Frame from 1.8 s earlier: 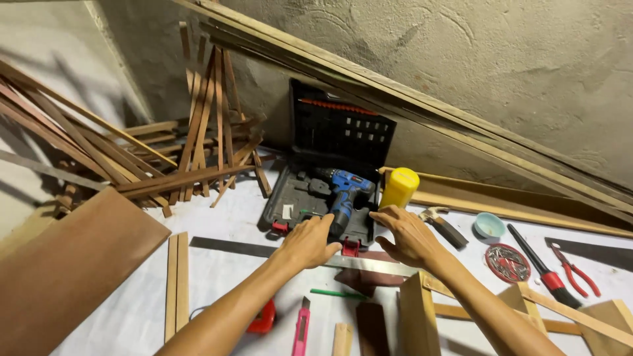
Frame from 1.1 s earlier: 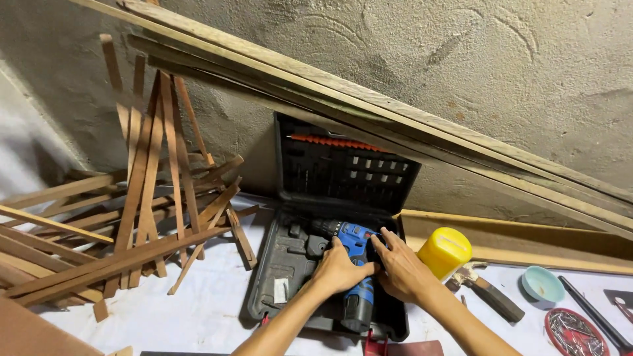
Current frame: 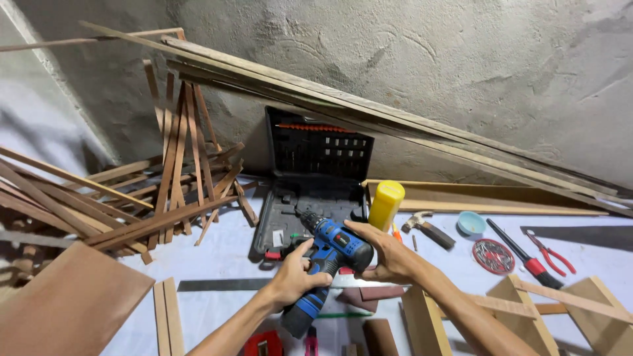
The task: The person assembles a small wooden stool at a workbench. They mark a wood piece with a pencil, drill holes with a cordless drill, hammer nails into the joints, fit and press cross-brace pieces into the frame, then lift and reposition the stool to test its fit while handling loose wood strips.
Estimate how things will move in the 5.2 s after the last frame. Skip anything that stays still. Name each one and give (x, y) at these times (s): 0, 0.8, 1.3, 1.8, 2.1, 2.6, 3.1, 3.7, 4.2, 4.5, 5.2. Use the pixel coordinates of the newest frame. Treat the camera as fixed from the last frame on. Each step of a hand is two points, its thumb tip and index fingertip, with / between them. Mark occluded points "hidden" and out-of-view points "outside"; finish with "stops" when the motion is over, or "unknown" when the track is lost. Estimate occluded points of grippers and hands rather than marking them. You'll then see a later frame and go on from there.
blue cordless drill: (326, 257) (367, 307) (469, 297) (532, 304) (533, 307) (546, 308) (549, 302) (542, 295) stops
left hand: (329, 281)/(312, 239) (387, 333)/(377, 271) (497, 334)/(486, 299) (554, 337)/(539, 313) (555, 339)/(537, 316) (564, 340)/(555, 317) (567, 341)/(562, 307) (556, 328)/(556, 306) (550, 327)/(546, 307) stops
right hand: (364, 275)/(348, 222) (387, 318)/(377, 269) (526, 327)/(506, 282) (554, 330)/(538, 294) (545, 338)/(538, 299) (545, 338)/(533, 301) (562, 335)/(546, 293) (557, 332)/(541, 296) (559, 328)/(544, 295) stops

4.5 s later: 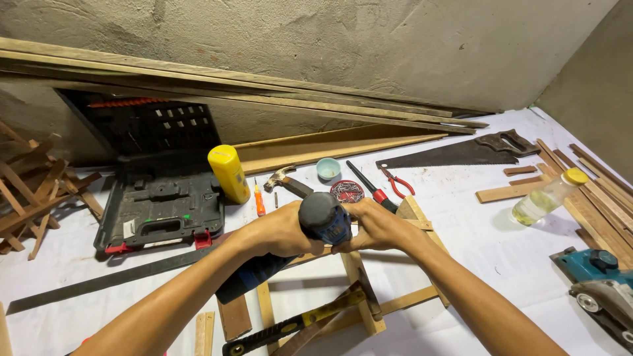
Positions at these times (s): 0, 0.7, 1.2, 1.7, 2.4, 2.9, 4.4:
blue cordless drill: (318, 223) (318, 223) (319, 224) (319, 225) (312, 230) (312, 230) (214, 276)
left hand: (317, 252)/(324, 234) (317, 252)/(324, 235) (318, 253)/(325, 235) (322, 255)/(328, 235) (327, 260)/(324, 236) (330, 258)/(328, 238) (206, 323)/(197, 246)
right hand: (336, 252)/(328, 225) (337, 252)/(333, 226) (335, 254)/(330, 226) (337, 253)/(328, 227) (346, 259)/(347, 238) (343, 253)/(344, 242) (231, 239)/(232, 257)

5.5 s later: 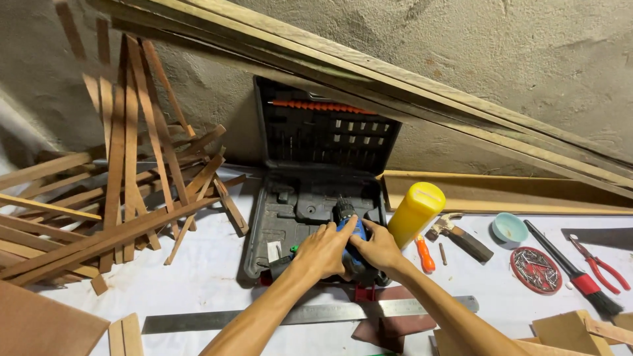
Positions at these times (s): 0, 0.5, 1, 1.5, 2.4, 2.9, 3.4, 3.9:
blue cordless drill: (348, 240) (340, 242) (339, 256) stops
left hand: (340, 276)/(352, 215) (334, 283)/(337, 225) (399, 332)/(402, 291) outside outside outside outside outside
right hand: (352, 237)/(359, 218) (354, 254)/(360, 234) (448, 330)/(440, 303) outside outside outside outside outside

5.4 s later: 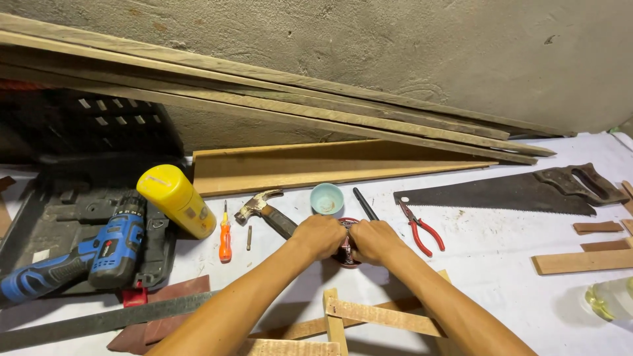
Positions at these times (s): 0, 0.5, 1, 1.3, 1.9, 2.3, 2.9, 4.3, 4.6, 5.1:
small metal nail: hidden (357, 243) (355, 287) (346, 325) (342, 325) (335, 331) (335, 326) hidden hidden hidden
left hand: (331, 239)/(328, 243) (352, 253)/(356, 251) (356, 298)/(342, 297) (347, 337)/(340, 340) outside outside outside outside/(301, 355) outside outside
right hand: (359, 253)/(367, 247) (364, 247)/(367, 243) (362, 294)/(363, 289) (358, 323)/(350, 312) (348, 326)/(343, 317) (341, 326)/(335, 318) (337, 328)/(335, 318) (321, 320)/(318, 280) stops

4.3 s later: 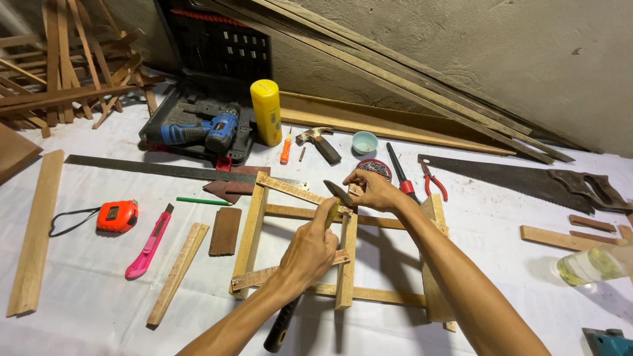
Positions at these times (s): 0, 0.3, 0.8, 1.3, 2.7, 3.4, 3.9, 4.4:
hammer with yellow and black handle: (309, 262) (307, 266) (304, 263) (306, 263) (295, 250) (296, 254) (291, 253) (283, 253)
left hand: (326, 237)/(331, 199) (325, 242)/(328, 203) (324, 242)/(331, 201) (330, 245)/(338, 206) (314, 226)/(315, 192) (315, 225)/(312, 194) (312, 228)/(316, 196) (311, 237)/(316, 204)
right hand: (343, 205)/(347, 186) (344, 202)/(347, 186) (343, 204)/(345, 186) (343, 207)/(346, 188) (345, 200)/(349, 182) (348, 217)/(354, 208) (349, 224)/(351, 213) (341, 255)/(347, 221)

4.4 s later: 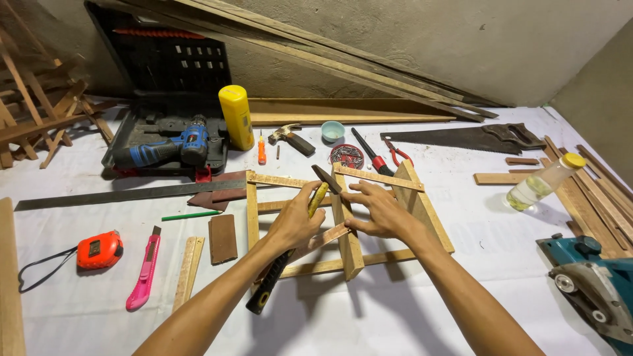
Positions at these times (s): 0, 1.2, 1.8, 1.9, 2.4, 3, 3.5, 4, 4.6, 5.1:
hammer with yellow and black handle: (295, 235) (472, 278) (475, 280) (474, 281) stops
left hand: (321, 212)/(316, 183) (503, 278)/(510, 255) (501, 284)/(503, 265) (501, 283)/(501, 267) (491, 246)/(504, 216) (374, 228)/(377, 204) (349, 234)/(348, 224) (358, 222)/(348, 195) (337, 195)/(337, 177) (337, 185)/(337, 178)
right hand: (347, 225)/(344, 195) (533, 268)/(538, 264) (526, 271)/(533, 271) (524, 273)/(532, 271) (516, 240)/(516, 214) (395, 227)/(382, 201) (366, 258)/(354, 211) (357, 225)/(355, 195) (349, 207)/(351, 176) (345, 203)/(350, 175)

